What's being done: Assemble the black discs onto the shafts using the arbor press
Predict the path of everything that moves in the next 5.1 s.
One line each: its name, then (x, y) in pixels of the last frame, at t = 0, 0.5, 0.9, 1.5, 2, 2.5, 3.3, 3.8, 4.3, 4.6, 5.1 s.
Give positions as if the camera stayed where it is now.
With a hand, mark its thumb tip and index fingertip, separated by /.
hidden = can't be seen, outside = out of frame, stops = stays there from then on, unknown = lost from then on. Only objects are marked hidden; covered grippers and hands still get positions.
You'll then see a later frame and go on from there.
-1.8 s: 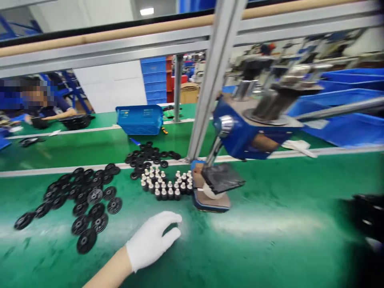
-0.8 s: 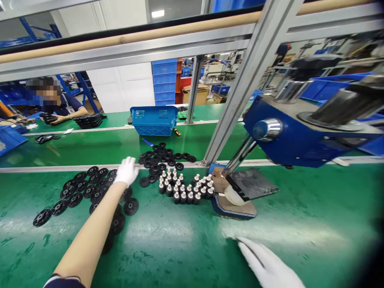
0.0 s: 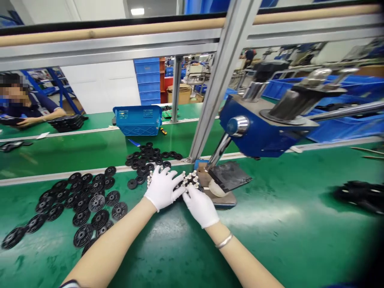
large black disc: (110, 171) (110, 171) (111, 169) (113, 174) (167, 216) (167, 218) (163, 219) (167, 216) (181, 216) (179, 227) (180, 236)
black shaft with white tip: hidden (189, 199) (207, 230) (196, 220) (195, 235) (187, 239) (180, 235) (178, 237) (184, 234) (185, 235) (186, 242)
left hand: (185, 188)/(184, 178) (181, 185)/(182, 174) (118, 165)/(115, 160) (124, 173)/(123, 171) (162, 204)/(172, 202) (163, 205)/(172, 202) (160, 205)/(172, 204) (165, 205)/(175, 201) (180, 218)/(187, 209) (186, 253)/(183, 213) (187, 256)/(192, 223)
right hand: (185, 191)/(185, 193) (196, 205)/(193, 201) (200, 226)/(197, 228) (193, 228)/(193, 210) (188, 242)/(187, 234) (181, 243)/(180, 238) (176, 240)/(176, 226) (176, 242)/(178, 225) (178, 235)/(178, 227) (177, 234)/(177, 236) (175, 239)/(173, 239)

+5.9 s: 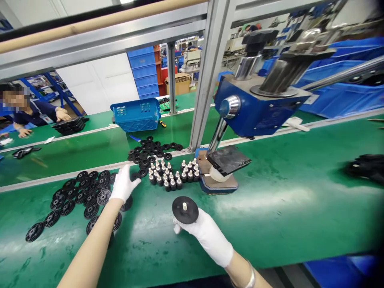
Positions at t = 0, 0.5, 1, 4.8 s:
large black disc: (185, 210) (188, 213) (187, 217) (219, 247)
black shaft with white tip: (185, 207) (187, 211) (191, 221) hidden
small black disc: (135, 176) (129, 181) (161, 200) (219, 240)
left hand: (137, 179)/(130, 165) (141, 179)/(137, 174) (158, 187)/(167, 185) (229, 245)/(228, 234)
right hand: (176, 220)/(179, 223) (183, 220)/(183, 229) (186, 224)/(189, 229) (201, 235)/(192, 229)

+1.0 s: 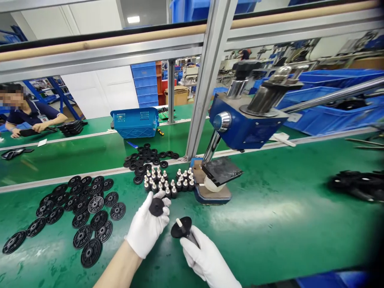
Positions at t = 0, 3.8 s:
large black disc: (181, 227) (212, 260)
small black disc: (157, 207) (212, 252)
left hand: (153, 194)/(162, 193) (222, 258)/(221, 246)
right hand: (179, 235)/(182, 240) (194, 247)/(185, 241)

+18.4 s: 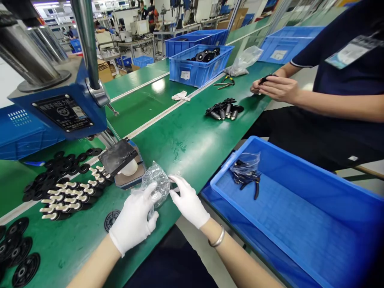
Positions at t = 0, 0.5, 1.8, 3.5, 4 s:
small dark ring part: hidden hidden hidden (138, 195) (65, 226)
left hand: (152, 213)/(161, 193) (155, 191)/(162, 184) (163, 189)/(166, 181) (138, 191)/(145, 184) (62, 219)/(75, 215)
right hand: (175, 190)/(168, 176) (171, 189)/(168, 178) (168, 191)/(166, 185) (155, 183)/(154, 180) unknown

